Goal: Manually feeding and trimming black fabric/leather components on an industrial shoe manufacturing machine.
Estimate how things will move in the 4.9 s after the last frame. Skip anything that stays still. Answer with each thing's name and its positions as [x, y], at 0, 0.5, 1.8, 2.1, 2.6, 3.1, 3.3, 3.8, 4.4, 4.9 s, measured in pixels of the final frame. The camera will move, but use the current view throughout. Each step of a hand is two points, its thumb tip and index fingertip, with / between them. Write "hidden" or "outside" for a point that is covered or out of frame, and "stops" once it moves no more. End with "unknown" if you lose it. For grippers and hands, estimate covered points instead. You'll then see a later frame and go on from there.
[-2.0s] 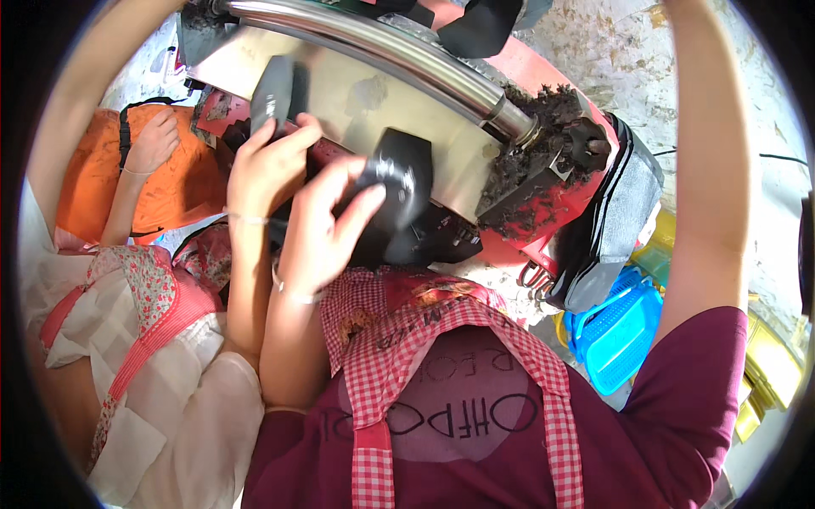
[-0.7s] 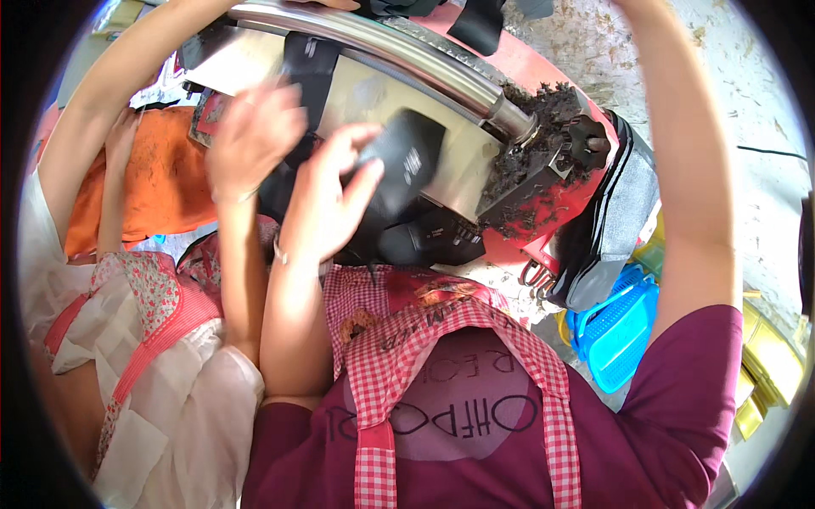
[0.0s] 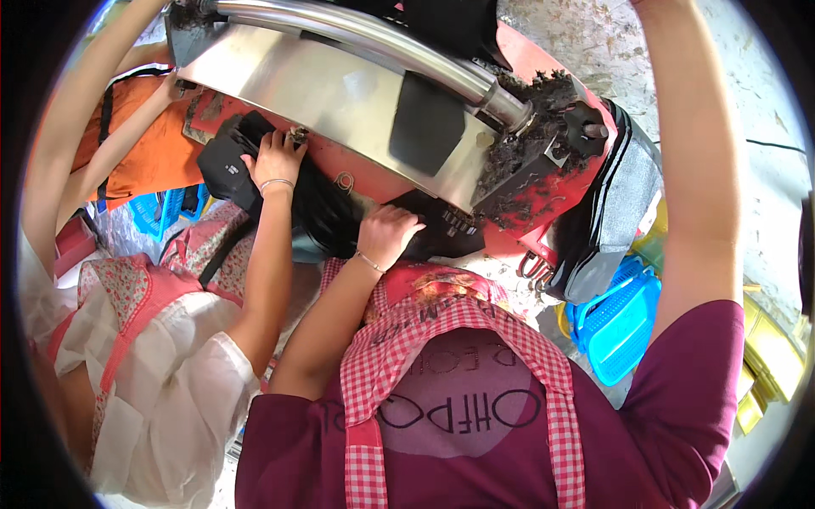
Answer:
black leather piece: [427, 229] [374, 181] hidden hidden hidden hidden hidden hidden hidden hidden
black leather piece: hidden hidden [395, 176] [383, 106] [396, 103] hidden hidden hidden hidden hidden
black leather piece: hidden hidden hidden [404, 230] [433, 231] [382, 183] [401, 122] [393, 111] hidden hidden
black leather piece: hidden hidden hidden hidden hidden hidden [417, 224] [436, 233] [366, 156] [379, 102]
stack of black leather pieces: [452, 23] [488, 14] [507, 8] [449, 18] [446, 10] outside [462, 20] [448, 10] outside [436, 15]
left hand: [414, 237]/[415, 216] [374, 176]/[347, 138] [365, 185]/[368, 156] [364, 106]/[341, 74] [431, 232]/[427, 210] [355, 183]/[358, 154] [357, 100]/[354, 66] [439, 222]/[432, 208] [352, 141]/[355, 124] [384, 97]/[341, 56]
right hand: outside outside outside [450, 20]/[442, 22] outside outside [463, 12]/[453, 14] outside outside [439, 30]/[444, 21]

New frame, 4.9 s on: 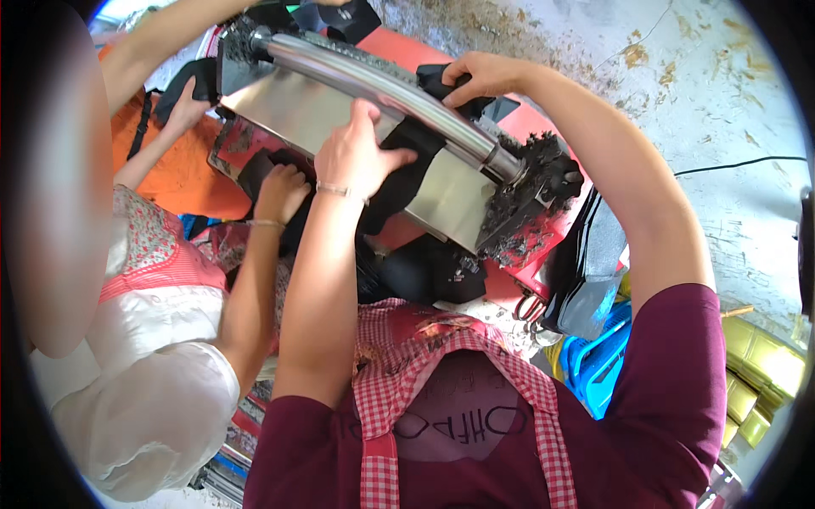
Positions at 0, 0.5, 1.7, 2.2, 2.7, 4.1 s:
black leather piece: [405, 159] [474, 192] hidden hidden hidden hidden
black leather piece: hidden [419, 263] [419, 263] [419, 263] [443, 267] [386, 202]
stack of black leather pieces: [448, 87] [434, 55] [635, 96] [619, 202] [583, 241] [577, 259]
left hand: [404, 156]/[372, 117] [427, 118]/outside [577, 181]/[575, 144] [607, 130]/[636, 143] [451, 308]/[452, 296] [379, 178]/[366, 154]
right hand: [451, 100]/[454, 92] [474, 54]/[478, 30] unknown

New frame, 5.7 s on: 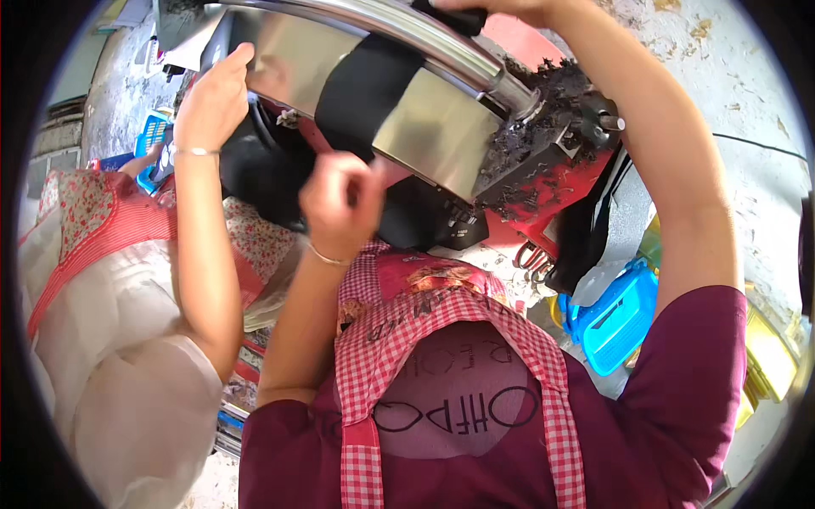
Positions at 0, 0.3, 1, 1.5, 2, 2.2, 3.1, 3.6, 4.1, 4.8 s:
black leather piece: [367, 92] [383, 93] hidden hidden hidden hidden hidden hidden hidden hidden
black leather piece: [414, 216] [423, 217] [374, 125] [412, 90] hidden hidden hidden hidden hidden hidden
black leather piece: hidden hidden [403, 215] [419, 218] [385, 165] [375, 105] hidden hidden hidden hidden
black leather piece: hidden hidden hidden hidden hidden hidden [404, 256] [387, 86] hidden hidden
stack of black leather pieces: [456, 18] [447, 17] [439, 10] [444, 2] [451, 13] [453, 16] [453, 4] outside [402, 76] [686, 227]
left hand: [386, 142]/[359, 141] [440, 234]/[434, 219] [370, 86]/[341, 61] [420, 199]/[402, 178] [378, 176]/[363, 141] [371, 92]/[333, 62] [387, 233]/[387, 209] [371, 116]/[335, 78] [268, 43]/[391, 55] [681, 68]/[668, 33]
right hand: outside/[439, 3] outside [444, 17]/[434, 21] outside unknown

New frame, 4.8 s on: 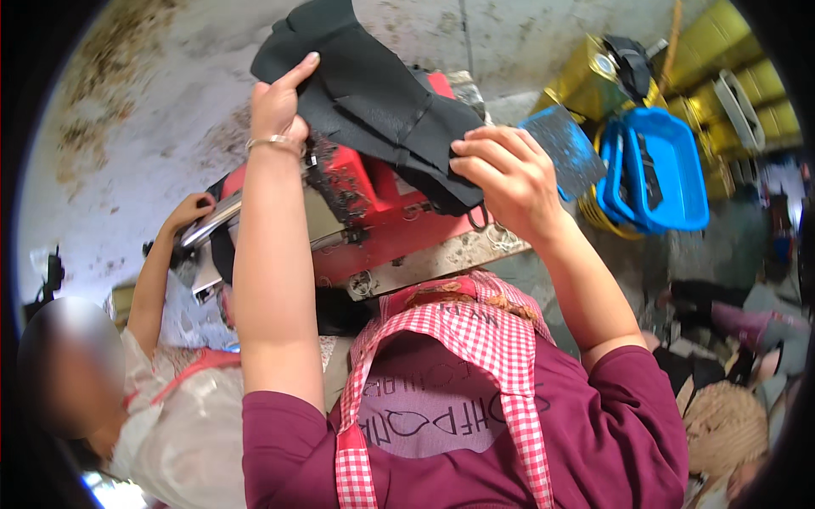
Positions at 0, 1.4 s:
stack of black leather pieces: [369, 102] [414, 133]
left hand: [315, 62]/[307, 56] [487, 282]/[490, 250]
right hand: [468, 180]/[461, 167] [523, 214]/[533, 206]

